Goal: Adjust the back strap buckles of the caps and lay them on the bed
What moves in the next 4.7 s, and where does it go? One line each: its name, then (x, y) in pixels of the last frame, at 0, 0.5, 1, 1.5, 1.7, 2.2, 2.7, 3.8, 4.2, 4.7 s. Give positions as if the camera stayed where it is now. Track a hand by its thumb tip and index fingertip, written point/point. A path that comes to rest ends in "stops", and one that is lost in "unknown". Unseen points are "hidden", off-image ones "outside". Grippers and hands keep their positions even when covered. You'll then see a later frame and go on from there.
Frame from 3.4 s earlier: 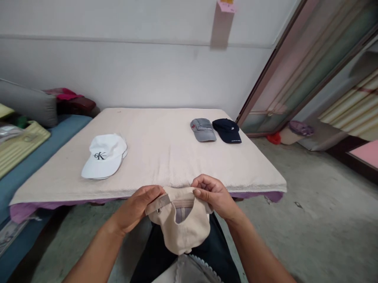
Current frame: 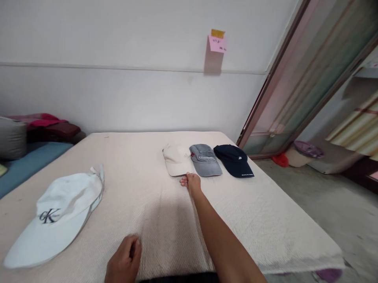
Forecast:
white CK logo cap: (58, 215) (58, 215) (58, 215) (58, 216) (56, 215) (101, 218) outside hidden hidden hidden
left hand: (140, 243)/(140, 243) (137, 243)/(140, 244) (32, 267)/(32, 264) (23, 246)/(7, 262) (18, 241)/(4, 254) outside outside unknown

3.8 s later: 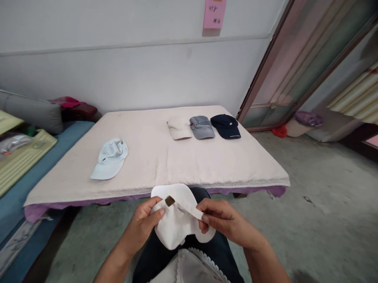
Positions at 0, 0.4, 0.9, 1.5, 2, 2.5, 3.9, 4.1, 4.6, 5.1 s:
white CK logo cap: (179, 218) (180, 218) (177, 224) (174, 226) (175, 229) (177, 230) (179, 236) (179, 235) (168, 229) (194, 191)
left hand: (166, 208)/(171, 206) (162, 208)/(166, 206) (164, 211)/(165, 210) (163, 209)/(164, 214) (166, 210)/(167, 213) (166, 212)/(166, 213) (170, 232)/(171, 224) (171, 217)/(169, 223) unknown
right hand: (202, 216)/(199, 221) (204, 205)/(202, 212) (191, 205)/(183, 218) (178, 211)/(179, 225) (176, 206)/(171, 210) (184, 203)/(178, 209) (174, 220)/(185, 227) (172, 222)/(183, 226) (205, 200)/(195, 200) (237, 196)/(231, 190)

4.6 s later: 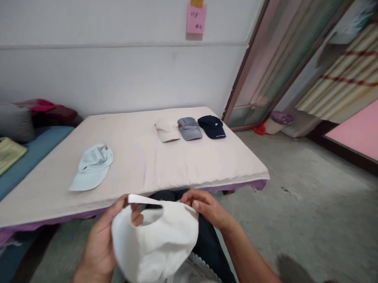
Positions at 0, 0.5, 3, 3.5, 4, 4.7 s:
white CK logo cap: (156, 237) (180, 194) (217, 150) stops
pale blue baseball cap: (93, 167) (93, 167) (124, 182) (157, 222) (165, 204) (184, 262)
right hand: (192, 204)/(184, 204) (223, 195)/(218, 189) (152, 181)/(146, 184) (176, 206)/(170, 193) (188, 197)/(187, 200) (222, 217)/(214, 212)

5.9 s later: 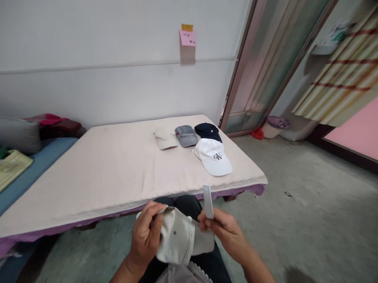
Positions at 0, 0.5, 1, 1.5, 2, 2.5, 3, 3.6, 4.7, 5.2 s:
pale blue baseball cap: (178, 235) (178, 220) (176, 198) (175, 213) (174, 219) stops
left hand: (163, 219)/(169, 212) (151, 190)/(151, 185) (163, 197)/(164, 198) (164, 212)/(167, 212) (162, 215)/(165, 217) (161, 221)/(167, 220) (163, 222)/(166, 221) (163, 222)/(165, 221) (161, 220)/(165, 224) (162, 219)/(165, 224)
right hand: (206, 220)/(202, 223) (206, 185)/(199, 188) (213, 183)/(207, 184) (203, 206)/(198, 210) (180, 208)/(181, 215) (176, 216)/(176, 220) (172, 217)/(176, 224) (170, 215)/(175, 223) (169, 218)/(175, 224) (168, 218)/(174, 224)

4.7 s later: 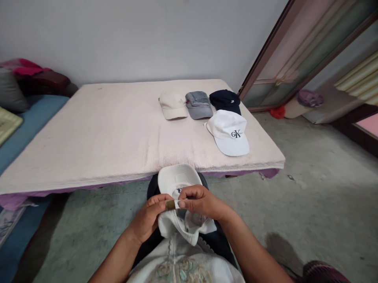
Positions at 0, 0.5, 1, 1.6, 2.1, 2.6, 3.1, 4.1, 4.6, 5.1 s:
left hand: (169, 203)/(172, 205) (170, 204)/(172, 207) (170, 203)/(173, 208) (173, 204)/(173, 210) (173, 205)/(173, 207) (171, 206)/(172, 208) (172, 206)/(172, 209) (173, 213)/(170, 215) (164, 196)/(172, 212) (172, 207)/(177, 212)
right hand: (179, 205)/(185, 209) (177, 204)/(184, 209) (176, 202)/(183, 206) (178, 204)/(183, 207) (179, 206)/(180, 204) (187, 206)/(190, 209) (182, 202)/(181, 207) (179, 209)/(181, 208) (177, 213)/(176, 206) (182, 215)/(175, 208)

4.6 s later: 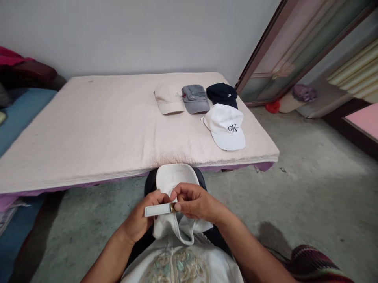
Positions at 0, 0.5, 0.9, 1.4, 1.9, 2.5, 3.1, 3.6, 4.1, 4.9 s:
pale blue baseball cap: (178, 204) (180, 205) (178, 204) (179, 207) (178, 208) (177, 208) (163, 208) (176, 198) (167, 185) (180, 136)
left hand: (161, 192)/(169, 207) (169, 202)/(175, 207) (168, 201)/(168, 207) (162, 193)/(171, 211) (170, 214)/(170, 214) (167, 209)/(166, 212) (138, 190)/(141, 185) (142, 195)/(150, 187) (142, 160)/(157, 159) (161, 137)/(163, 140)
right hand: (175, 208)/(174, 201) (179, 210)/(172, 204) (177, 207)/(178, 203) (176, 206)/(182, 204) (174, 209)/(180, 206) (174, 206)/(179, 204) (188, 213)/(187, 211) (209, 160)/(207, 168) (206, 185)/(187, 172) (197, 128)/(197, 124)

